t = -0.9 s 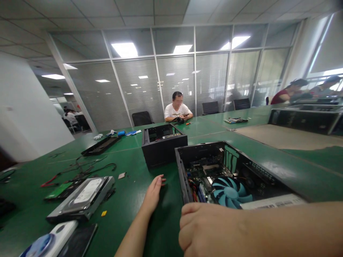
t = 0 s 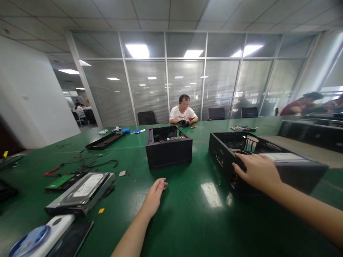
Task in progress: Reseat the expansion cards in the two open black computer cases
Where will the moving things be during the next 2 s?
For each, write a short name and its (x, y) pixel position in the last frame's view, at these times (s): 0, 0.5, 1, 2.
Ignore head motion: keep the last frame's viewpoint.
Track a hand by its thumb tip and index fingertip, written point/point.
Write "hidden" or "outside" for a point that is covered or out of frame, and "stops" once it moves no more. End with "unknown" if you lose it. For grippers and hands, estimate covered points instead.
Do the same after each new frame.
open black computer case with teal fan: (257, 161) (253, 155) (242, 150) (235, 153)
left hand: (163, 181)/(167, 180) (165, 182)/(167, 181) (165, 183)/(168, 182) (152, 180)/(156, 181)
right hand: (237, 165)/(236, 155) (228, 154)/(228, 149) (219, 147)/(223, 147) (169, 150)/(174, 144)

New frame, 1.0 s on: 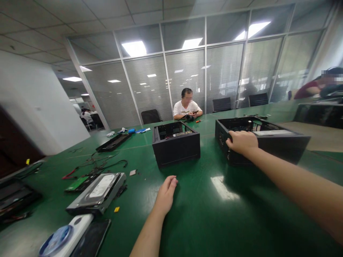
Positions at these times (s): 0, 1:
open black computer case with teal fan: (256, 140) (248, 144)
left hand: (175, 180)/(178, 178) (162, 177)/(166, 178)
right hand: (228, 139)/(233, 138) (176, 146)/(181, 139)

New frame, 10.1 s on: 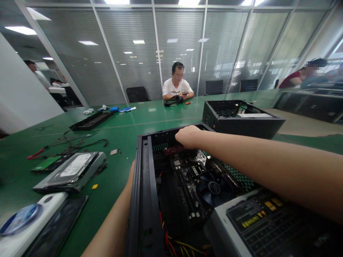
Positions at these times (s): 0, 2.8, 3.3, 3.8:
open black computer case with black fan: (206, 196) (197, 206) (164, 167) (153, 133)
right hand: (185, 147)/(182, 142) outside/(232, 234) (185, 186)/(173, 152) (157, 140)/(155, 123)

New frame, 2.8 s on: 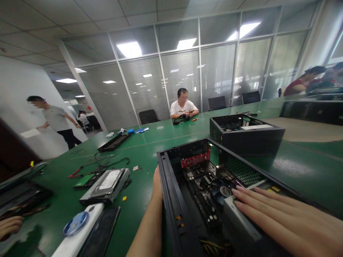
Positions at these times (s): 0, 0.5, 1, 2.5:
open black computer case with black fan: (214, 196) (185, 174) (170, 148) (162, 139)
open black computer case with teal fan: (245, 133) (245, 133) (245, 133) (246, 142)
right hand: (269, 246)/(240, 210) (203, 188)/(190, 161) (174, 154)/(171, 140) (234, 148)/(232, 143)

